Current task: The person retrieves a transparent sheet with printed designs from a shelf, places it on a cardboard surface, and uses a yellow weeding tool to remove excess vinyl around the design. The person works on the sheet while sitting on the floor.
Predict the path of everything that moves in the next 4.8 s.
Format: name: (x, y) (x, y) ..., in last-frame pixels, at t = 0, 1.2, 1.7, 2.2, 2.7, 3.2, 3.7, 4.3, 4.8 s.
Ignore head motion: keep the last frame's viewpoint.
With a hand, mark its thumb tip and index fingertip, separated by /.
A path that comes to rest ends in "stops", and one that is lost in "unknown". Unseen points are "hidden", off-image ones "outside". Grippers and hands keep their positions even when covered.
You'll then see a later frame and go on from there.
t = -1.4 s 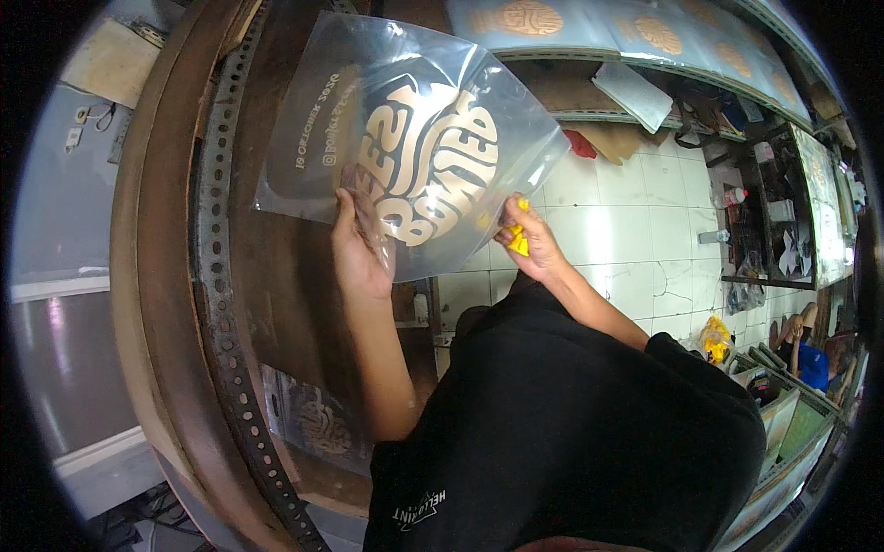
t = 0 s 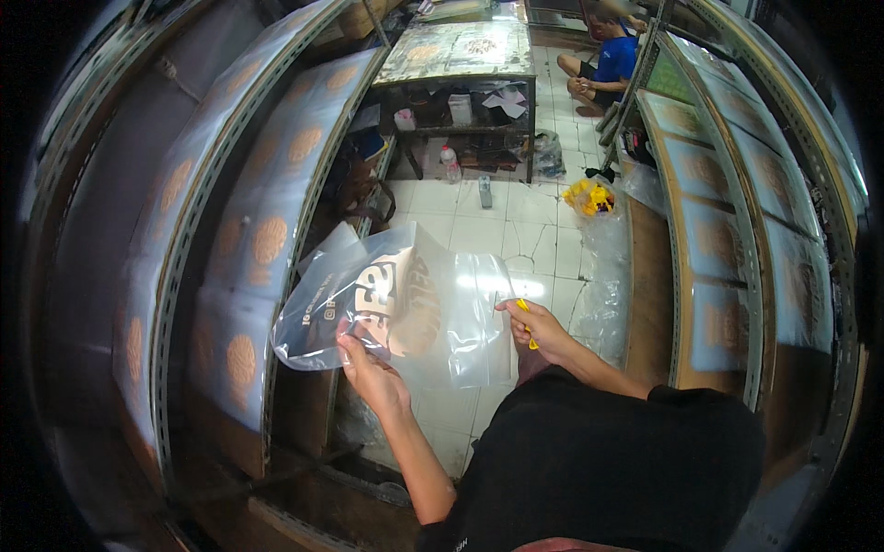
clear plastic bag with Bonjer Fest print: (398, 306) (482, 64) (491, 27) (469, 4) outside outside outside outside outside
crumpled yellow scrap: (526, 323) (531, 51) (578, 51) outside outside hidden hidden hidden hidden
left hand: (340, 337)/(345, 315) (454, 70)/(484, 64) (447, 23)/(472, 17) (419, 27)/(434, 21) (371, 47)/(361, 44) (344, 61)/(332, 60) (350, 51)/(341, 48) (365, 36)/(362, 35) (435, 105)/(437, 111)
right hand: (508, 303)/(495, 310) (524, 53)/(515, 46) (572, 51)/(568, 45) outside outside outside outside outside outside

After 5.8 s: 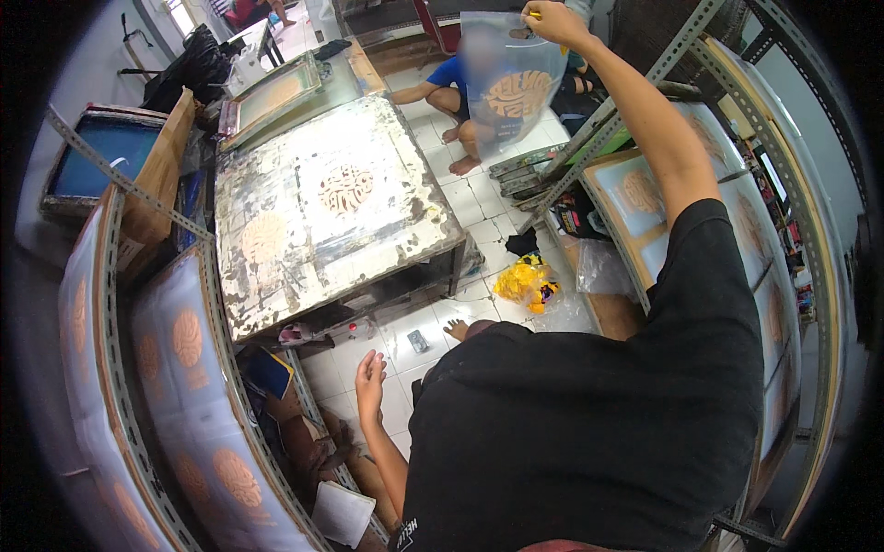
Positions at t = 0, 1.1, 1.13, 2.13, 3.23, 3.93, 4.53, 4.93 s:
clear plastic bag with Bonjer Fest print: (517, 94) (508, 121) (504, 121) (499, 120) (494, 122) (449, 91) (370, 346) (411, 486)
crumpled yellow scrap: (533, 15) (528, 64) (523, 63) (519, 64) (513, 63) (463, 60) (417, 347) (406, 403)
left hand: (376, 357)/(373, 352) (425, 380)/(431, 377) (424, 382)/(429, 379) (430, 387)/(438, 392) (431, 388)/(438, 393) (412, 290)/(413, 289) (365, 381)/(372, 368) (414, 517)/(415, 502)
right hand: (525, 17)/(526, 13) (526, 67)/(517, 64) (523, 66)/(513, 63) (513, 74)/(509, 64) (512, 68)/(502, 64) (456, 67)/(444, 60) (414, 363)/(396, 366) (387, 430)/(368, 430)

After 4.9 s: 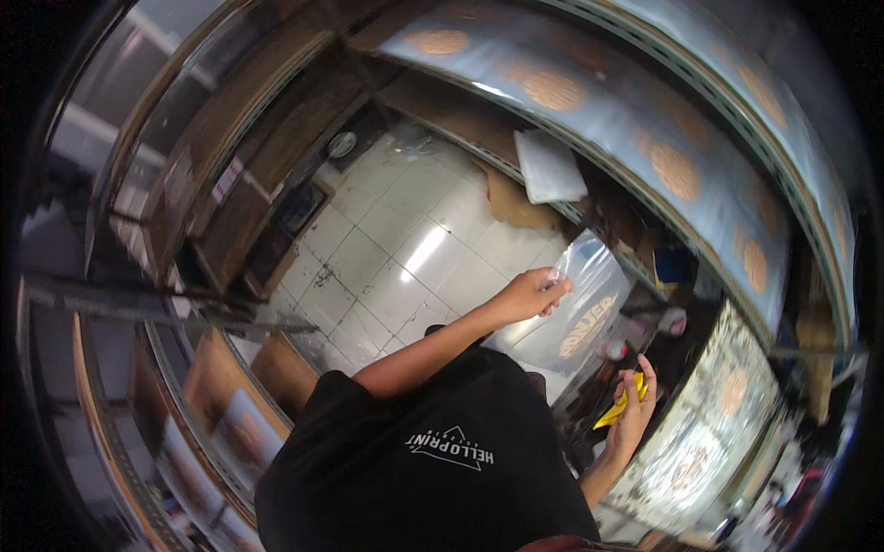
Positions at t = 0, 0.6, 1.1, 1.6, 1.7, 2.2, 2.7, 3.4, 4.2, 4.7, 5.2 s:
clear plastic bag with Bonjer Fest print: (586, 320) (414, 189) (289, 92) (235, 84) (234, 94) (215, 122) stops
clear plastic bag with Bonjer Fest print: hidden (179, 176) (179, 176) (179, 176) (179, 176) (173, 188) (167, 204) (169, 203) (163, 209) stops
crumpled yellow scrap: (622, 403) (508, 168) (403, 121) (304, 142) (292, 141) (267, 132) (225, 187) (218, 170) hidden hidden (203, 186)
left hand: (569, 283)/(567, 292) (401, 172)/(405, 175) (273, 75)/(280, 80) (214, 101)/(222, 100) (210, 113)/(217, 112) (206, 197)/(190, 198) (201, 207)/(194, 215) (206, 197)/(193, 189) (199, 204)/(188, 191) (199, 205)/(189, 194) (195, 203)/(181, 192)
right hand: (630, 371)/(638, 355) (500, 147)/(496, 143) (397, 119)/(400, 123) (301, 139)/(303, 147) (291, 137)/(293, 144) (264, 131)/(266, 134) (221, 183)/(222, 187) (215, 171)/(219, 170) (197, 190)/(198, 189) (193, 195)/(198, 193) (202, 181)/(196, 183)

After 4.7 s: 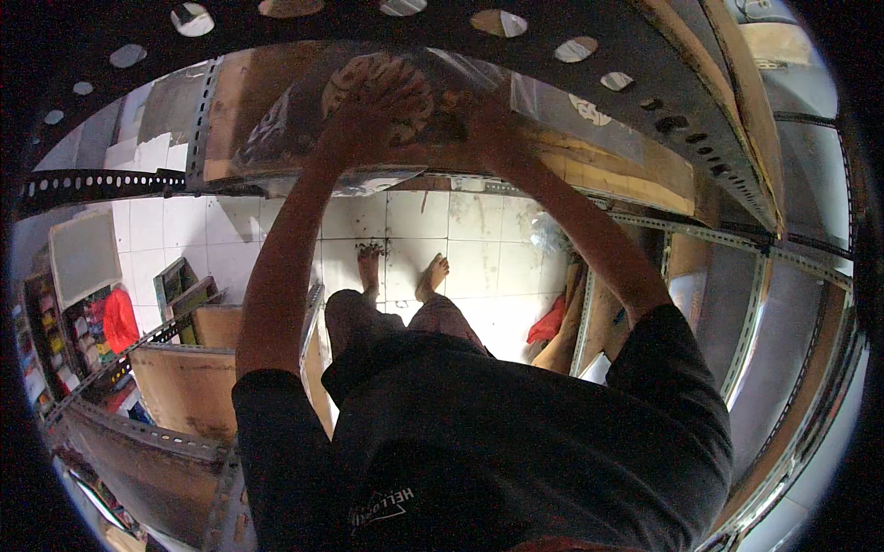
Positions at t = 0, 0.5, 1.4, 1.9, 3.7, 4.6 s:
clear plastic bag with Bonjer Fest print: (378, 101) (381, 98) (409, 149) (531, 335) (627, 445) (631, 387)
crumpled yellow scrap: hidden (452, 116) (511, 303) (534, 402) (638, 458) (639, 416)
left hand: (418, 145)/(424, 94) (422, 139)/(429, 87) (421, 190)/(435, 147) (494, 251)/(485, 231) (671, 362)/(676, 355) (424, 452)/(413, 449)
right hand: (439, 130)/(439, 122) (462, 109)/(448, 87) (427, 174)/(431, 167) (529, 392)/(541, 374) (637, 457)/(642, 450) (660, 411)/(662, 415)

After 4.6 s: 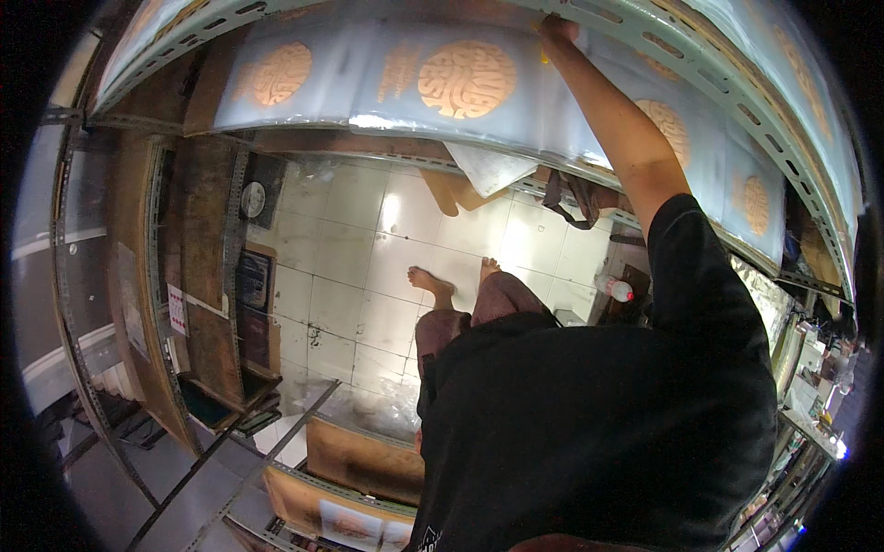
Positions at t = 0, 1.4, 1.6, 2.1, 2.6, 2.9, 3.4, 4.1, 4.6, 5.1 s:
clear plastic bag with Bonjer Fest print: (131, 297) (131, 297) (131, 297) (131, 297) (131, 297) (131, 297) (131, 297) (133, 268) (196, 258) outside
crumpled yellow scrap: (544, 55) (370, 357) (379, 368) (392, 310) (396, 318) (402, 303) (356, 231) (234, 282) (259, 275) (387, 368)
small white cap: hidden (317, 174) (368, 111) (394, 96) stops
left hand: (427, 422)/(427, 425) (322, 177)/(321, 162) (378, 115)/(380, 99) (395, 171)/(408, 151) (394, 307)/(404, 302) (387, 296)/(388, 286) (126, 254)/(115, 248) (159, 268)/(159, 265) (205, 232)/(218, 209) outside/(471, 546)
right hand: (531, 9)/(557, 0) (360, 350)/(372, 340) (370, 360)/(379, 356) (390, 310)/(395, 302) (401, 317)/(401, 314) (427, 294)/(421, 291) (349, 223)/(356, 215) (218, 281)/(231, 276) (228, 277)/(254, 249) (424, 401)/(428, 327)

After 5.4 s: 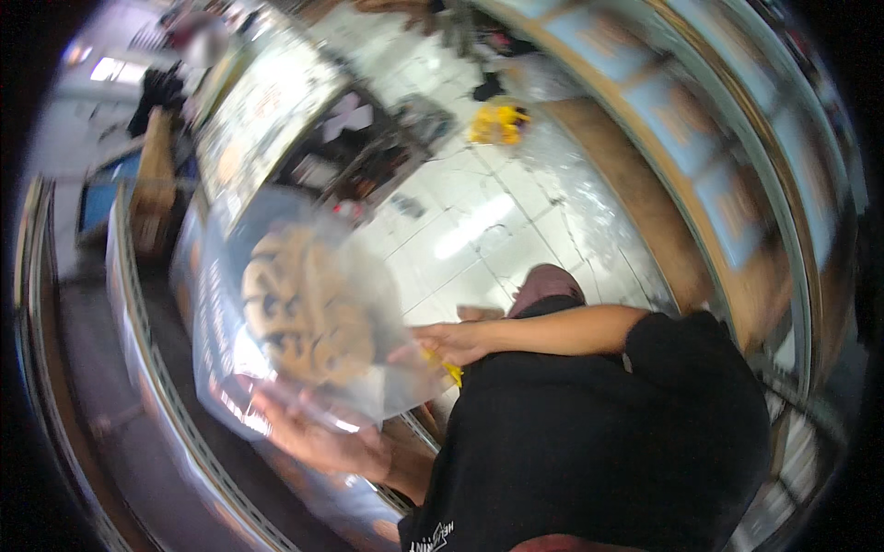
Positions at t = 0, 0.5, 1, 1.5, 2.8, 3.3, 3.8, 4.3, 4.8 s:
clear plastic bag with Bonjer Fest print: (307, 310) (267, 211) (336, 211) (375, 235) (422, 296) (429, 288) (428, 289) (433, 287) (411, 286)
crumpled yellow scrap: (445, 364) (364, 130) hidden hidden hidden (449, 240) (440, 238) (432, 233) (385, 238)
left hand: (268, 401)/(249, 377) (271, 268)/(264, 262) (364, 240)/(386, 228) (420, 304)/(442, 301) (477, 314)/(484, 306) (454, 300)/(442, 302) (456, 295)/(444, 300) (441, 317)/(438, 329) (436, 308)/(436, 310)
right hand: (405, 331)/(390, 358) (345, 131)/(338, 134) (333, 194)/(316, 211) (375, 209)/(368, 215) (448, 266)/(442, 275) (450, 240)/(440, 254) (442, 241)/(430, 242) (431, 244)/(427, 230) (386, 249)/(383, 243)

